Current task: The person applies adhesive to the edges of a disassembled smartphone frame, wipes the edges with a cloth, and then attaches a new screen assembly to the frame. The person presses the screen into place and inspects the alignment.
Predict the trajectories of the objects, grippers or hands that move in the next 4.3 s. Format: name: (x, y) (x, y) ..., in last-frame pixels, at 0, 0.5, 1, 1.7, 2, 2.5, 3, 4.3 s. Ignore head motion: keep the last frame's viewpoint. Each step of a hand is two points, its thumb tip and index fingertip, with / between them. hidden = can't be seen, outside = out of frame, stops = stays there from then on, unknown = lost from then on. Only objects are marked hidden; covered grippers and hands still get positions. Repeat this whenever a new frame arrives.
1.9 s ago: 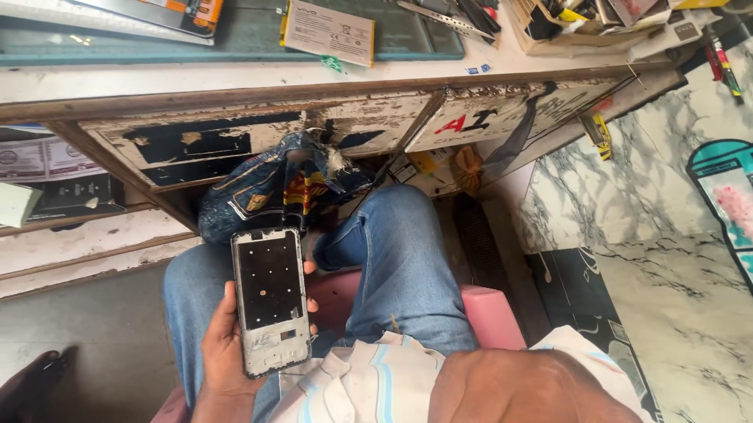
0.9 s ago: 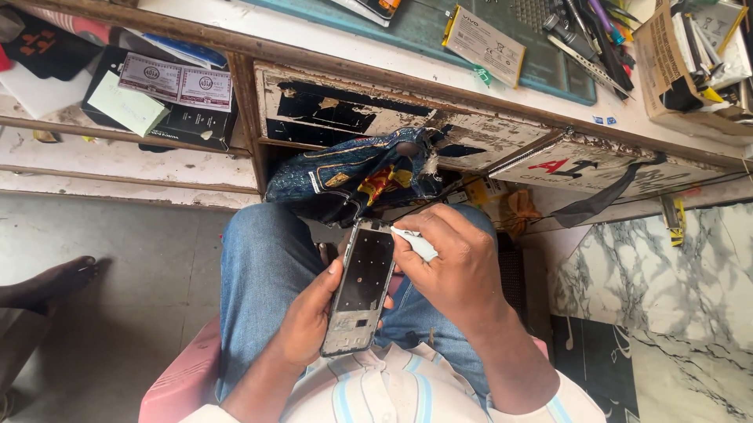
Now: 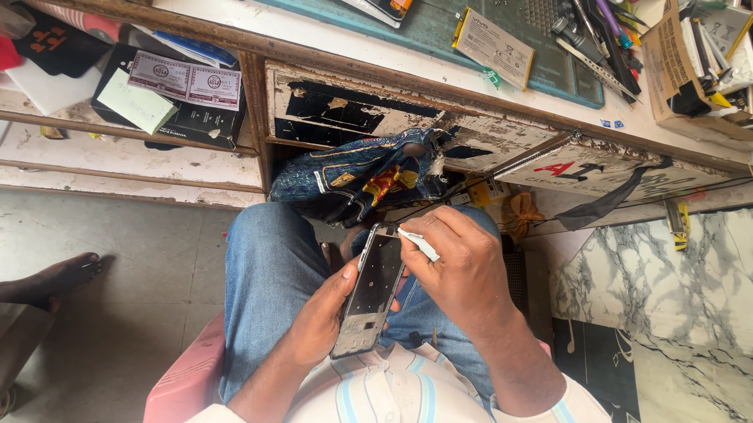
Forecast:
disassembled smartphone frame: (368, 290) (368, 291) (368, 293) (368, 292) (357, 286) (353, 286) (354, 265) (342, 259)
small white hand tool: (420, 244) (419, 245) (417, 247) (416, 249) (480, 240) (491, 252) outside hidden
replacement phone screen assembly: (389, 8) (389, 8) (389, 8) (389, 8) (389, 8) (389, 8) (389, 8) outside
left hand: (346, 266)/(386, 252) (344, 266)/(387, 253) (345, 265)/(387, 254) (344, 266)/(385, 256) (325, 253)/(383, 247) (319, 250)/(382, 244) (322, 236)/(375, 228) (305, 234)/(360, 222)
right hand: (403, 242)/(408, 226) (404, 244)/(407, 228) (403, 246)/(406, 232) (403, 246)/(405, 234) (453, 234)/(458, 219) (462, 249)/(464, 233) outside outside

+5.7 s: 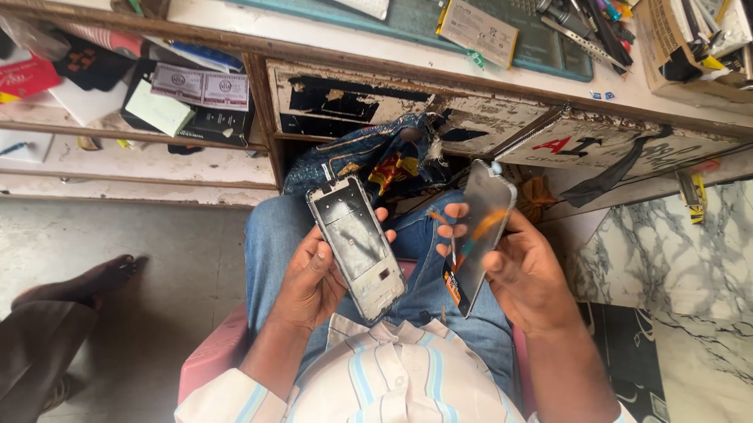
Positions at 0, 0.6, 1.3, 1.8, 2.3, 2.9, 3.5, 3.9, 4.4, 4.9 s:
replacement phone screen assembly: (479, 237) (427, 265) (403, 260) (386, 252) (383, 252) (377, 255) stops
left hand: (325, 242)/(357, 206) (332, 258)/(350, 207) (361, 273)/(367, 215) (362, 267)/(368, 228) (365, 273)/(363, 220) (366, 279)/(366, 227) (366, 274)/(368, 230) (366, 275)/(368, 227) stops
right hand: (494, 258)/(473, 200) (424, 308)/(435, 228) (397, 292)/(404, 230) (374, 276)/(387, 219) (373, 281)/(386, 221) (372, 288)/(382, 225) (369, 293)/(377, 230) (365, 292)/(376, 229) stops

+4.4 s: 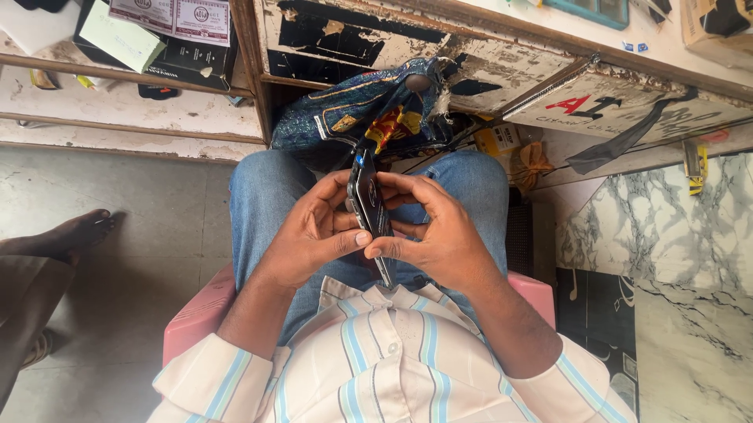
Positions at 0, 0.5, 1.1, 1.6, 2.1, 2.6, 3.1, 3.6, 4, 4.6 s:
disassembled smartphone frame: (362, 215) (365, 216) (364, 217) (340, 223) (335, 207) (345, 213) (346, 221) (348, 228) (349, 227) (355, 229)
replacement phone screen assembly: (373, 214) (374, 215) (372, 214) (348, 215) (342, 200) (353, 205) (354, 214) (354, 222) (355, 221) (361, 223)
left hand: (368, 237)/(368, 178) (371, 236)/(371, 175) (369, 246)/(368, 168) (325, 208)/(343, 167) (312, 184)/(340, 171) (319, 190)/(343, 170) (324, 203)/(350, 162) (323, 216)/(349, 166) (326, 215)/(353, 168) (333, 218)/(358, 170)
right hand: (364, 253)/(377, 178) (363, 253)/(376, 177) (358, 260)/(372, 178) (440, 274)/(394, 173) (371, 245)/(369, 183) (373, 293)/(388, 175) (615, 195)/(500, 136) (558, 135)/(567, 120) (572, 128)/(545, 125) (590, 153)/(603, 139)

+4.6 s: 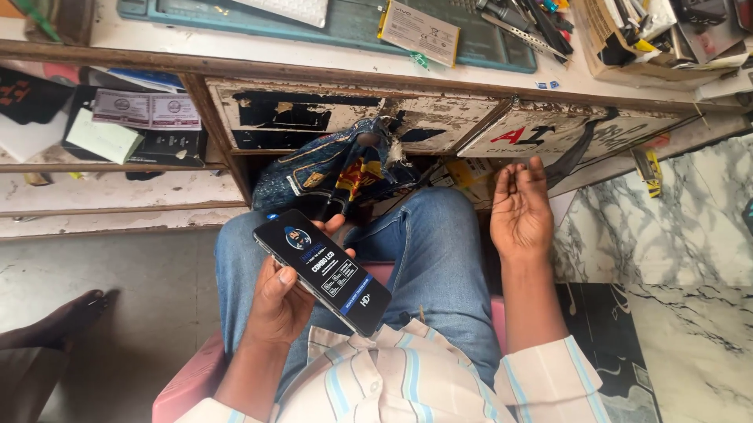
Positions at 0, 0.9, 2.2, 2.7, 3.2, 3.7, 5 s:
disassembled smartphone frame: (319, 277) (322, 276) (328, 274) (350, 246) (419, 193) (430, 193) (362, 238)
replacement phone screen assembly: (324, 271) (330, 270) (334, 268) (353, 242) hidden hidden hidden
left hand: (293, 272)/(318, 224) (300, 270)/(319, 225) (316, 277)/(322, 225) (331, 245)/(318, 225) (190, 234)/(285, 194) outside/(84, 87) (252, 220)/(356, 160)
right hand: (527, 176)/(535, 163) (396, 326)/(369, 250) (348, 365)/(347, 244) (371, 277)/(370, 241) (453, 224)/(437, 207) (465, 228)/(452, 210) (413, 258)/(389, 249)

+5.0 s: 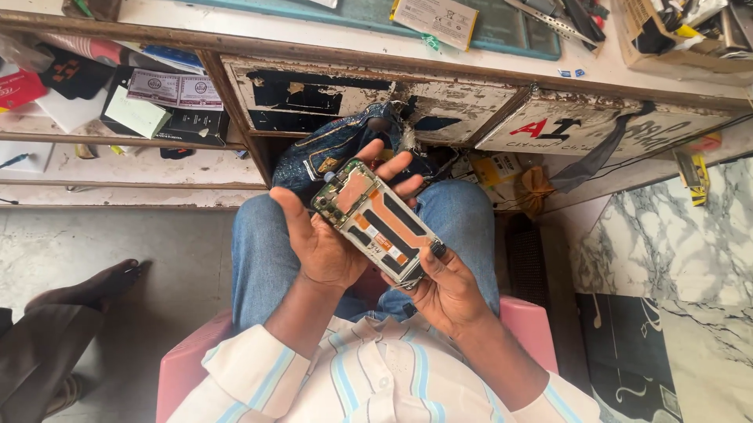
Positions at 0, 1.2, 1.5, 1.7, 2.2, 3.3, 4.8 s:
disassembled smartphone frame: (376, 224) (332, 243) stops
left hand: (269, 197)/(376, 146) (263, 239)/(343, 200) stops
right hand: (427, 250)/(404, 239) (331, 261)/(337, 245) (331, 263)/(332, 250) stops

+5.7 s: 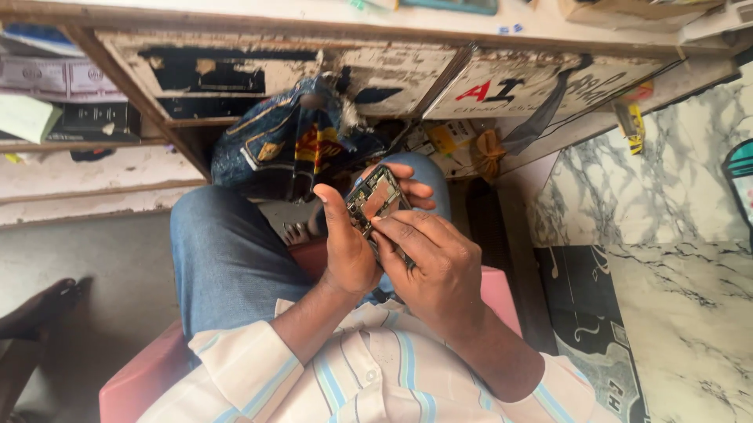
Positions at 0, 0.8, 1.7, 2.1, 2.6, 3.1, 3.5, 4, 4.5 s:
disassembled smartphone frame: (382, 211) (398, 178) (375, 175) (372, 175) stops
left hand: (308, 192)/(406, 176) (328, 157)/(420, 145) (306, 156)/(400, 140) (304, 162)/(400, 142) (307, 167)/(402, 143) stops
right hand: (380, 236)/(381, 218) (396, 206)/(398, 184) (376, 206)/(376, 185) (376, 212)/(378, 191) (375, 215)/(377, 192) (376, 216)/(377, 193) (375, 215)/(376, 192) (374, 215)/(373, 192) (376, 215)/(380, 195)

